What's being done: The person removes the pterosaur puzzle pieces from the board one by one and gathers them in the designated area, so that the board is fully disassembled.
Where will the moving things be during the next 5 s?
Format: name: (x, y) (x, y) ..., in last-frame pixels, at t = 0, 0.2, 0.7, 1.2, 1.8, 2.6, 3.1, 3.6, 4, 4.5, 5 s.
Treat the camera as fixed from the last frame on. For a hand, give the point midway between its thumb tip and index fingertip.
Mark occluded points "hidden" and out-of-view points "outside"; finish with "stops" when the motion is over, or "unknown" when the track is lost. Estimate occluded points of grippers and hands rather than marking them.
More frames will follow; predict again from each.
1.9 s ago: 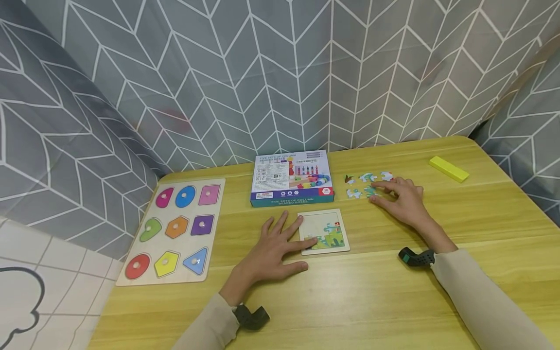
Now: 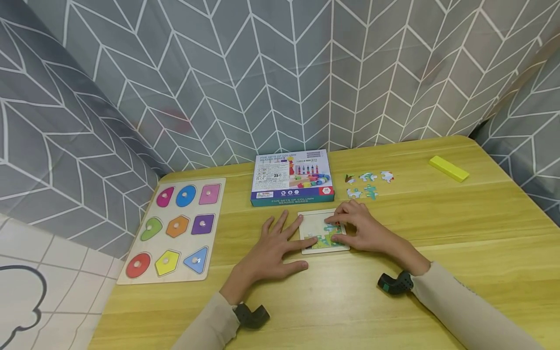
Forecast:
teal puzzle piece with a red spot: (332, 228) (332, 229) (331, 228) (331, 228) (331, 228) (332, 225) (336, 218) (358, 198) (378, 189) (391, 190) (391, 191)
right hand: (326, 232) (326, 233) (326, 233) (325, 233) (326, 232) (327, 228) (333, 219) (355, 200) (375, 189) (388, 190) (390, 192)

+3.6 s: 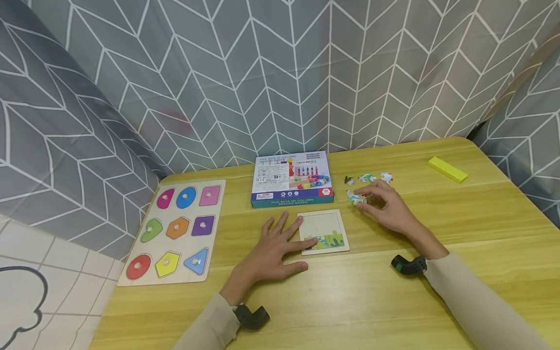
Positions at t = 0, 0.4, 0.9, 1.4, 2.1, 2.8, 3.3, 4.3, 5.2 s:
teal puzzle piece with a red spot: (358, 198) (377, 189) (390, 190) stops
right hand: (355, 200) (375, 190) (387, 190) (389, 193) (391, 192) (392, 190) (388, 187) (330, 231) (317, 239)

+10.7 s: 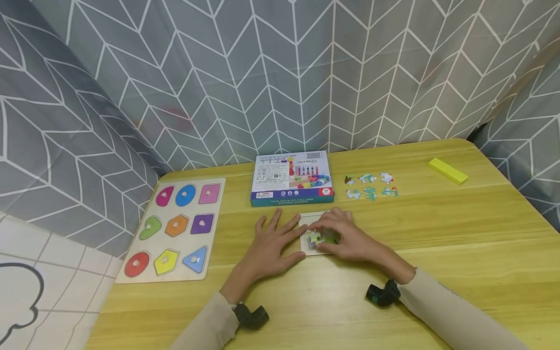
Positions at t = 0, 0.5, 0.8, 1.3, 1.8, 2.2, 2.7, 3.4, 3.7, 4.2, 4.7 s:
green and white corner puzzle piece: (315, 237) (332, 221) (342, 210) (353, 207) stops
right hand: (310, 240) (328, 222) (339, 213) (350, 210) (352, 212) (353, 212) (353, 212) (343, 217) (329, 231) (324, 242) (323, 245)

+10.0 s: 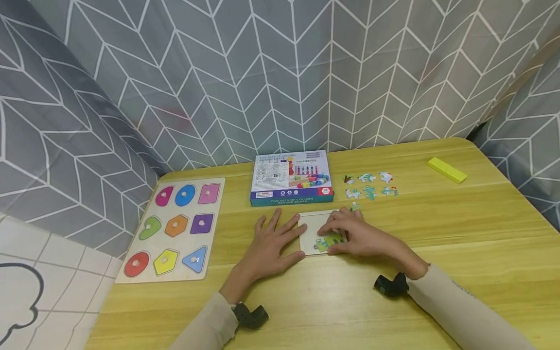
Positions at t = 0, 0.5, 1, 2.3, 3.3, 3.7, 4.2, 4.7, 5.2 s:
green and teal edge puzzle piece: (322, 244) (321, 242) (323, 243) (323, 244) (323, 243) (323, 243) (323, 245) (327, 235) (344, 220)
right hand: (321, 246) (321, 243) (324, 242) (325, 247) (325, 245) (324, 243) (323, 243) (329, 231) (346, 216)

